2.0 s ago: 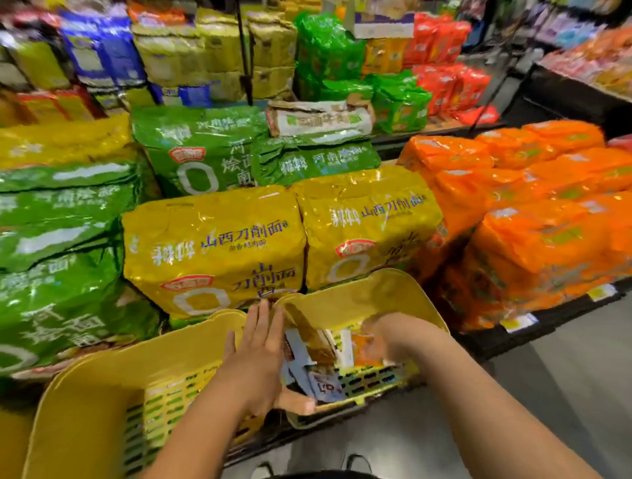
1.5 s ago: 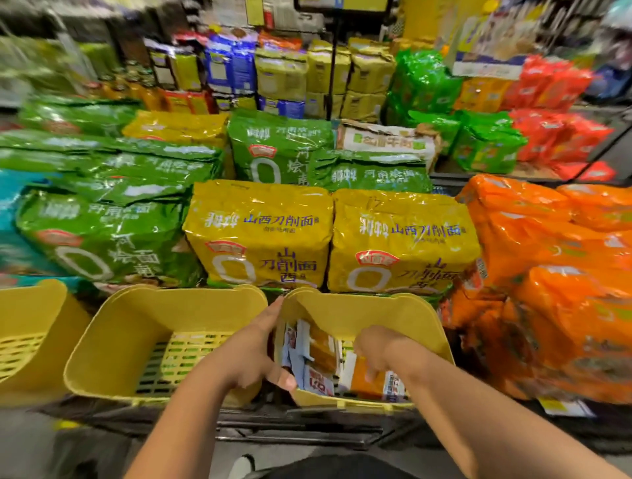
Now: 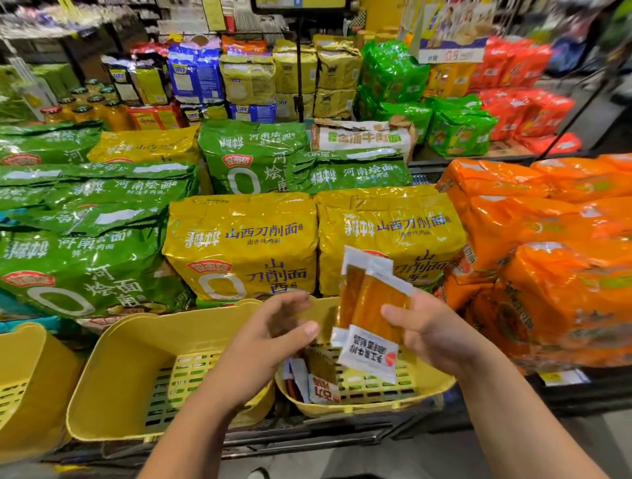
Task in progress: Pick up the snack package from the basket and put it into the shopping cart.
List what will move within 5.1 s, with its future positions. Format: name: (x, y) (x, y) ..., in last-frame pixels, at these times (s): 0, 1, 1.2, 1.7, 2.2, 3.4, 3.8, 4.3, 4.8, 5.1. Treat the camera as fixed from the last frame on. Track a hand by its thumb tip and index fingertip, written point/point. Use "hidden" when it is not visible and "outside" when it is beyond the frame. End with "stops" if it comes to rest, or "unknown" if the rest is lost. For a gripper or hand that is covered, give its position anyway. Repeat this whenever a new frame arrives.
yellow snack packet with white ends: (378, 324) (362, 307) (357, 307) (296, 311) (238, 324) (260, 324) (263, 331) (273, 331) (280, 345) (277, 379)
second yellow snack packet: (350, 294) (274, 309) (249, 313) (257, 307) (246, 280) (271, 282) (277, 289) (292, 291) (287, 301) (278, 326)
small bunch of brown spicy stick packets: (316, 377) (316, 377) (316, 377) (316, 377) (316, 377) (342, 361) (334, 359) (349, 345) (348, 366) (341, 364)
left hand: (321, 327)/(309, 298) (271, 320)/(278, 305) (238, 291)/(286, 307) (274, 293)/(287, 292) (238, 312)/(246, 300) (265, 313)/(272, 303) (268, 320)/(275, 307) (281, 323)/(281, 307) (290, 337)/(281, 318) (286, 368)/(274, 343)
right hand: (373, 315)/(359, 292) (361, 298)/(349, 281) (358, 309)/(347, 286) (288, 290)/(294, 279) (330, 392)/(317, 336) (375, 377)/(365, 353) (342, 387)/(352, 356) (341, 351)/(343, 339) (344, 363)/(345, 350) (339, 351)/(344, 340)

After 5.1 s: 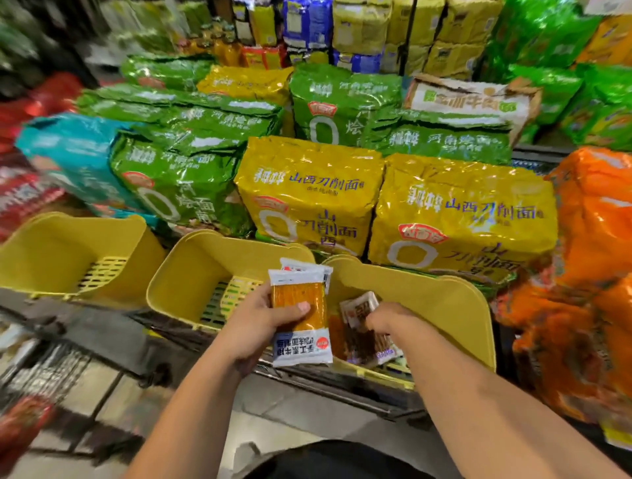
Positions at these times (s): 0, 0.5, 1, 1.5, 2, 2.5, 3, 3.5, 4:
yellow snack packet with white ends: (299, 318) (211, 342) outside outside outside outside outside outside outside
second yellow snack packet: (314, 274) (219, 287) outside outside outside outside outside hidden hidden
small bunch of brown spicy stick packets: (367, 331) (344, 303) outside outside outside outside outside outside outside
left hand: (308, 310)/(306, 288) (212, 335)/(217, 304) outside outside outside outside outside outside outside
right hand: (369, 319)/(378, 311) (337, 302)/(335, 279) outside outside outside outside outside outside outside

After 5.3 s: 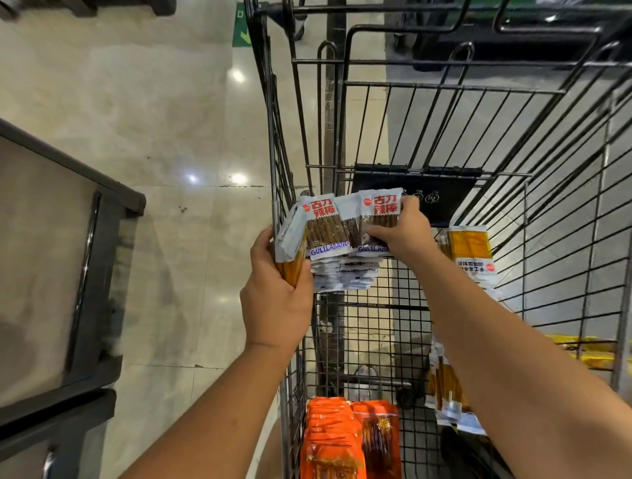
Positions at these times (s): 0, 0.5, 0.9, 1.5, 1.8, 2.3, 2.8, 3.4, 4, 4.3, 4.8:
yellow snack packet with white ends: (291, 245) (291, 245) (293, 244) (363, 348) (418, 381) (467, 385) (466, 311) (472, 315) stops
second yellow snack packet: hidden hidden hidden hidden hidden (500, 371) (493, 368) (487, 364) (486, 390) (496, 409) outside
small bunch of brown spicy stick packets: (367, 222) (350, 227) stops
left hand: (306, 258)/(270, 223) (306, 257)/(267, 220) (310, 260)/(279, 250) (389, 368)/(358, 333) (460, 418)/(430, 378) (342, 356)/(334, 325) (304, 346)/(277, 299) (301, 345)/(278, 302) (301, 348)/(276, 304) (307, 351)/(277, 303) outside/(326, 389)
right hand: (370, 226)/(391, 205) (377, 236)/(386, 212) (407, 330)/(410, 310) (461, 380)/(455, 366) (461, 397)/(443, 396) (490, 395)/(493, 386) (476, 303)/(486, 294) (484, 373)/(489, 345) (457, 404)/(491, 372) (458, 434)/(486, 397) outside

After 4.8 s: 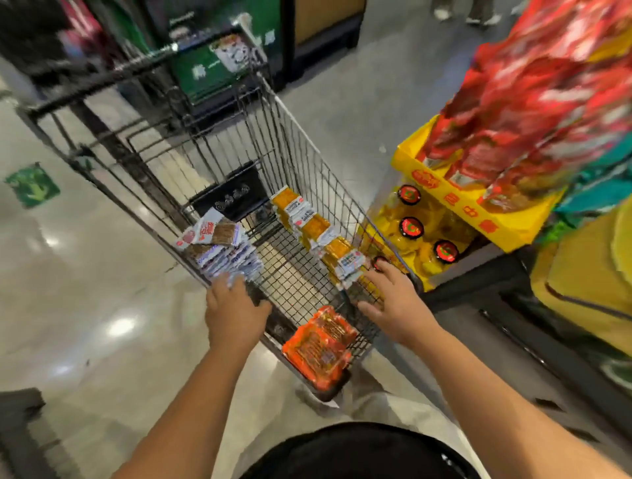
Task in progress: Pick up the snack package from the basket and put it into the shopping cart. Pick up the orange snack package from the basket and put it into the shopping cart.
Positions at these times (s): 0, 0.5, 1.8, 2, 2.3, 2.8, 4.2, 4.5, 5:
orange snack packet: hidden hidden outside outside outside outside outside outside (379, 337)
left hand: (266, 298)/(237, 275) (546, 334)/(481, 277) outside outside outside outside outside outside (316, 400)/(276, 398)
right hand: (358, 303)/(365, 268) (627, 407)/outside outside outside outside outside outside outside (405, 332)/(402, 341)

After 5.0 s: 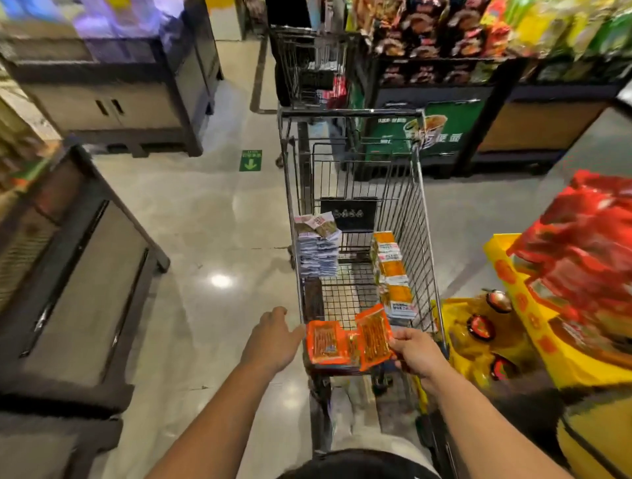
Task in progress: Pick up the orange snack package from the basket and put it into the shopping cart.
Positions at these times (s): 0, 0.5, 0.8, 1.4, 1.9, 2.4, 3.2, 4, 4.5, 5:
orange snack packet: (373, 337) (367, 329) (352, 340) (351, 354) (352, 359) stops
left hand: (304, 321)/(283, 309) (311, 289)/(291, 283) (308, 276)/(297, 275) (303, 282)/(295, 282) (308, 271)/(299, 267) (298, 194)/(287, 192) (295, 198)/(289, 198) (296, 199)/(289, 199) (297, 199)/(289, 200) (301, 193)/(290, 185)
right hand: (394, 347)/(387, 348) (381, 328)/(380, 326) (363, 334)/(362, 333) (355, 328)/(351, 317) (353, 319)/(352, 308) (337, 229)/(341, 231) (321, 226)/(333, 232) (319, 224)/(326, 237) (319, 228)/(328, 230) (359, 223)/(362, 224)

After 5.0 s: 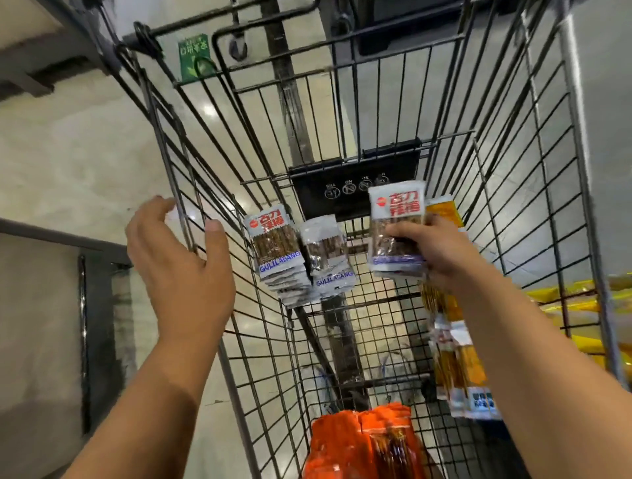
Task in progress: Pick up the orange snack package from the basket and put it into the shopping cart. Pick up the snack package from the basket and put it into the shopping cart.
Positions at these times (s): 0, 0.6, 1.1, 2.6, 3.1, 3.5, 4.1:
stack of brown spicy stick packets: (397, 227) (455, 259) (450, 255) (491, 308) outside hidden hidden
second stack of brown spicy stick packets: (328, 255) (329, 243) (342, 254) (356, 313) outside hidden hidden
left hand: (208, 223)/(171, 203) (346, 240)/(319, 222) (341, 251)/(316, 233) (361, 310)/(334, 284) unknown
right hand: (384, 230)/(390, 222) (444, 264)/(450, 246) (438, 258)/(453, 241) (482, 311)/(483, 291) outside unknown

